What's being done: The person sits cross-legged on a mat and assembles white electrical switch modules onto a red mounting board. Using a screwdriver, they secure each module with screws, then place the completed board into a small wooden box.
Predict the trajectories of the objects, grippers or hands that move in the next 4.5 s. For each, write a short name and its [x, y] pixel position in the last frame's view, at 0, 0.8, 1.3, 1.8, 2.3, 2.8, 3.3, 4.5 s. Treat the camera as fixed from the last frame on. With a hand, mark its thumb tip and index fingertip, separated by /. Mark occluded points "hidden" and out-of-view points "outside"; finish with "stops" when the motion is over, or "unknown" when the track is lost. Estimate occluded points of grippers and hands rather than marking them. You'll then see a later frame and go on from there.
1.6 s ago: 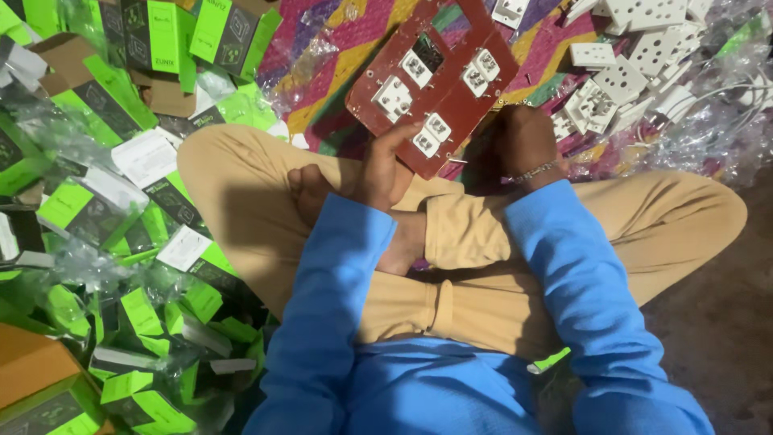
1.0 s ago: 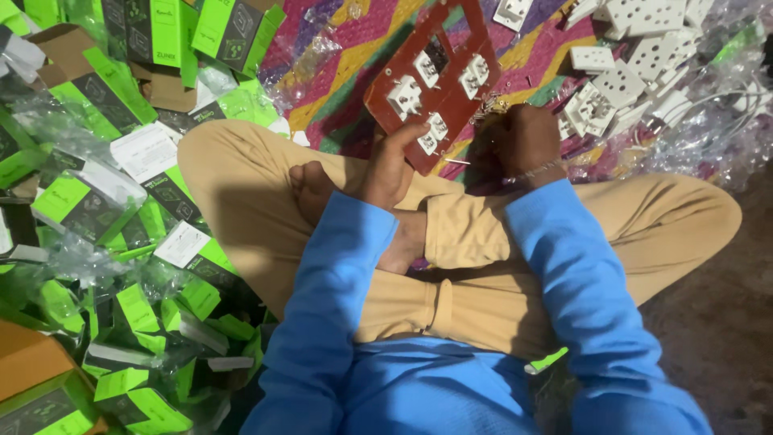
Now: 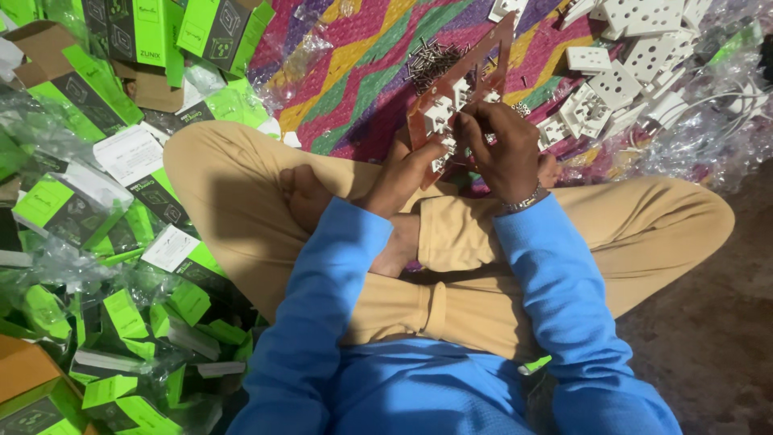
red mounting board: [459, 97] [445, 87] [428, 101] [380, 62] [409, 95] [419, 110] [411, 113] [399, 90]
left hand: [442, 147]/[444, 136] [429, 137]/[435, 119] [412, 145]/[426, 128] [384, 130]/[366, 53] [434, 165]/[447, 93] [430, 174]/[452, 114] [428, 165]/[448, 99] [385, 126]/[374, 73]
right hand: [465, 116]/[468, 113] [460, 127]/[456, 125] [438, 165]/[437, 110] [536, 97]/[539, 93] [514, 76]/[519, 73] [470, 120]/[466, 109] [456, 143]/[450, 126] [482, 138]/[496, 139]

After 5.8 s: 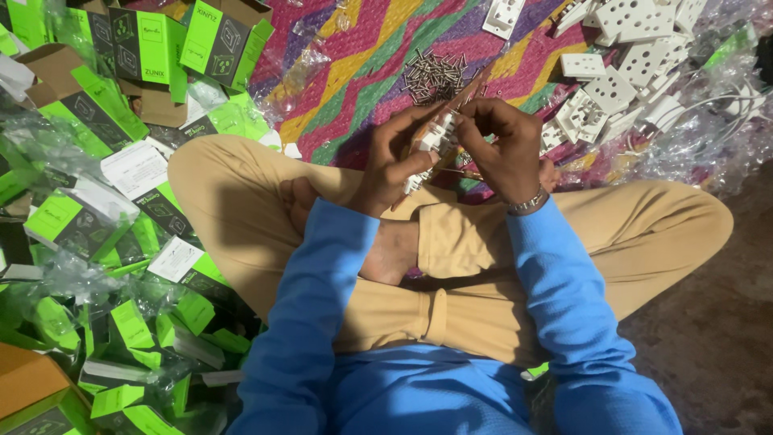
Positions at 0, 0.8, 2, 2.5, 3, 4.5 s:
red mounting board: [447, 121] [445, 134] [413, 128] [377, 144] [370, 143] [401, 103]
white double switch module: [572, 16] [572, 16] [572, 16] [572, 16] [550, 27] [426, 123]
left hand: [429, 159]/[442, 109] [437, 171]/[451, 115] [432, 184]/[445, 125] [425, 223]/[411, 159] [407, 176]/[380, 124] [357, 92]/[348, 83]
right hand: [460, 118]/[462, 116] [471, 119]/[477, 88] [517, 72]/[517, 65] [545, 34]/[587, 2] [539, 38]/[557, 26] [439, 110]/[467, 88]

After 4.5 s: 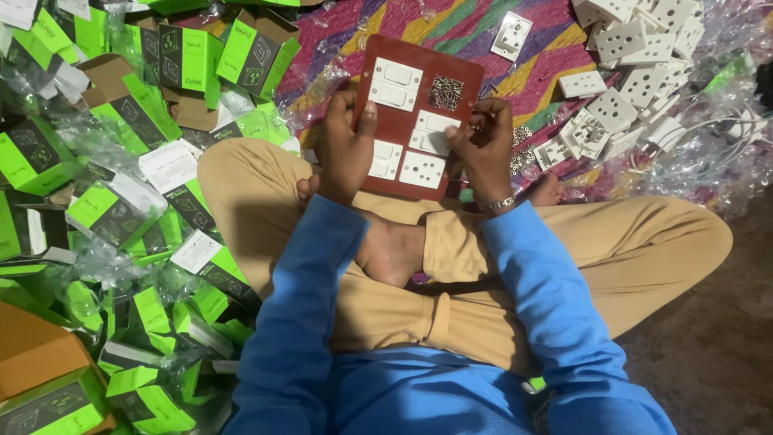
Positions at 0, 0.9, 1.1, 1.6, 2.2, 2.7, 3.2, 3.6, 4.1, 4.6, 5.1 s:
red mounting board: [413, 117] [414, 126] [414, 126] [427, 164] [425, 166] [427, 165] [425, 167] [424, 167] [420, 168] [415, 165] [415, 163]
white double switch module: [435, 134] [430, 139] [429, 137] [431, 189] [432, 186] [433, 187] [433, 188] [431, 188] [432, 189] [430, 184] [432, 182]
left hand: [372, 106]/[364, 97] [376, 101]/[387, 112] [376, 98]/[387, 109] [427, 151]/[416, 140] [426, 170]/[410, 139] [423, 163]/[409, 137] [425, 170]/[410, 138] [423, 169]/[405, 137] [426, 164]/[410, 137] [422, 162]/[414, 137] [421, 159]/[416, 140]
right hand: [448, 125]/[475, 106] [490, 108]/[484, 106] [465, 122]/[470, 109] [501, 99]/[501, 103] [532, 91]/[527, 98] [512, 103]/[513, 91] [485, 144]/[479, 141] [451, 173]/[443, 167] [443, 162]/[467, 98] [437, 158]/[441, 132] [437, 162]/[438, 138]

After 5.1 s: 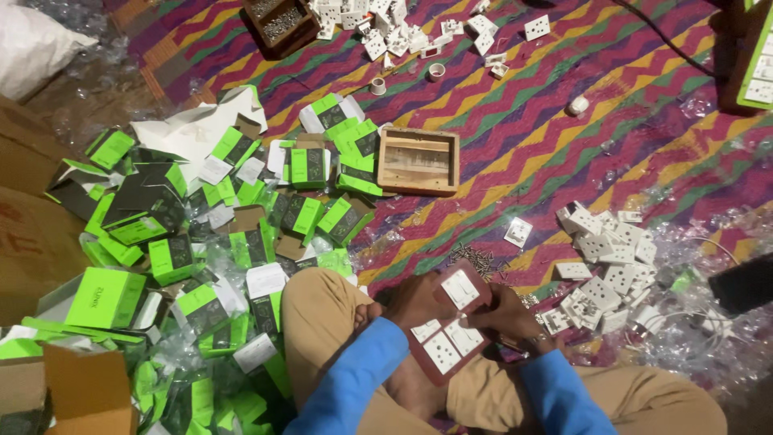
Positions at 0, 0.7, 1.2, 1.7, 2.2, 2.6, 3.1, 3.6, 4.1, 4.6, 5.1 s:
white double switch module: [463, 335] [467, 352] [473, 348] [468, 341] [468, 342] [469, 343] [468, 345] [474, 344] stops
left hand: [452, 318]/[448, 302] [450, 329]/[455, 320] [450, 332]/[460, 329] [449, 325]/[456, 320] [448, 325]/[457, 321] [448, 326]/[455, 320] [448, 327]/[453, 319] [448, 327]/[451, 320] [450, 326]/[448, 317] [450, 325]/[445, 315] [454, 325]/[454, 318]
right hand: [464, 324]/[465, 304] [471, 336]/[479, 285] [469, 334]/[488, 288] [465, 329]/[478, 332] [469, 336]/[475, 329] [468, 334]/[472, 329] [469, 339]/[474, 329] [530, 299]/[538, 281] [497, 265]/[494, 261] [494, 269]/[491, 266] [504, 281]/[508, 283]

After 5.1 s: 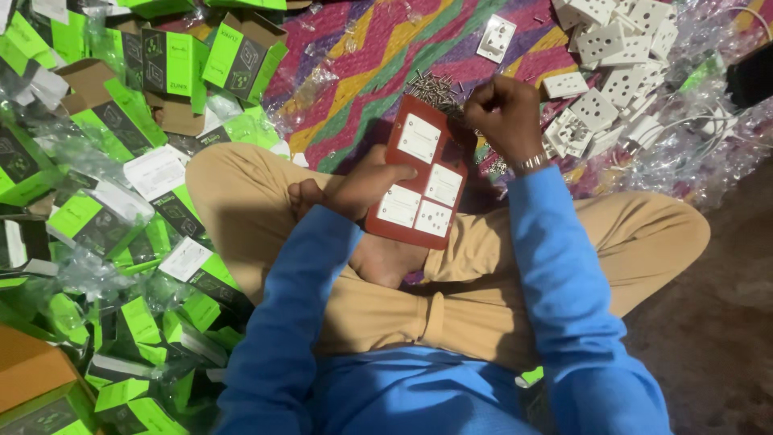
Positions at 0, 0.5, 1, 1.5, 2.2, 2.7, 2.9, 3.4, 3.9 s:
red mounting board: [420, 172] [424, 173] [421, 172] [420, 173] [441, 179] [441, 186] [440, 189] [438, 184] [450, 177]
white double switch module: [443, 185] [444, 189] [440, 186] [437, 188] [460, 198] [463, 206] [462, 209] [461, 205] [461, 197]
left hand: [414, 169]/[414, 159] [413, 173]/[406, 163] [412, 172]/[409, 161] [415, 176]/[421, 166] [435, 188]/[440, 177] [438, 198]/[442, 182] [436, 199]/[436, 179] [437, 194]/[444, 185] [448, 193]/[436, 157]
right hand: [471, 104]/[476, 105] [452, 180]/[456, 172] [449, 190]/[443, 175] [441, 197]/[438, 180] [471, 184]/[504, 128] [457, 195]/[485, 137] [457, 200]/[483, 147] [455, 191]/[483, 142] [511, 169]/[508, 122]

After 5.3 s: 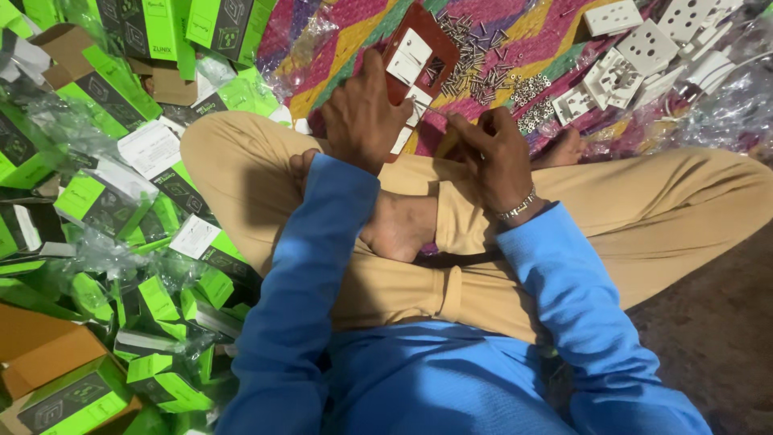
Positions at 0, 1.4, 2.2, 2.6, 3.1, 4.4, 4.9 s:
left hand: [408, 99]/[372, 58] [410, 108]/[379, 66] [415, 92]/[384, 52] [412, 100]/[377, 56] [417, 107]/[376, 62] [417, 103]/[387, 75] [422, 101]/[390, 72]
right hand: [464, 148]/[453, 115] [436, 158]/[453, 137] [439, 151]/[449, 117] [437, 161]/[451, 127] [454, 143]/[452, 121] [450, 119]/[459, 124] [455, 132]/[466, 125]

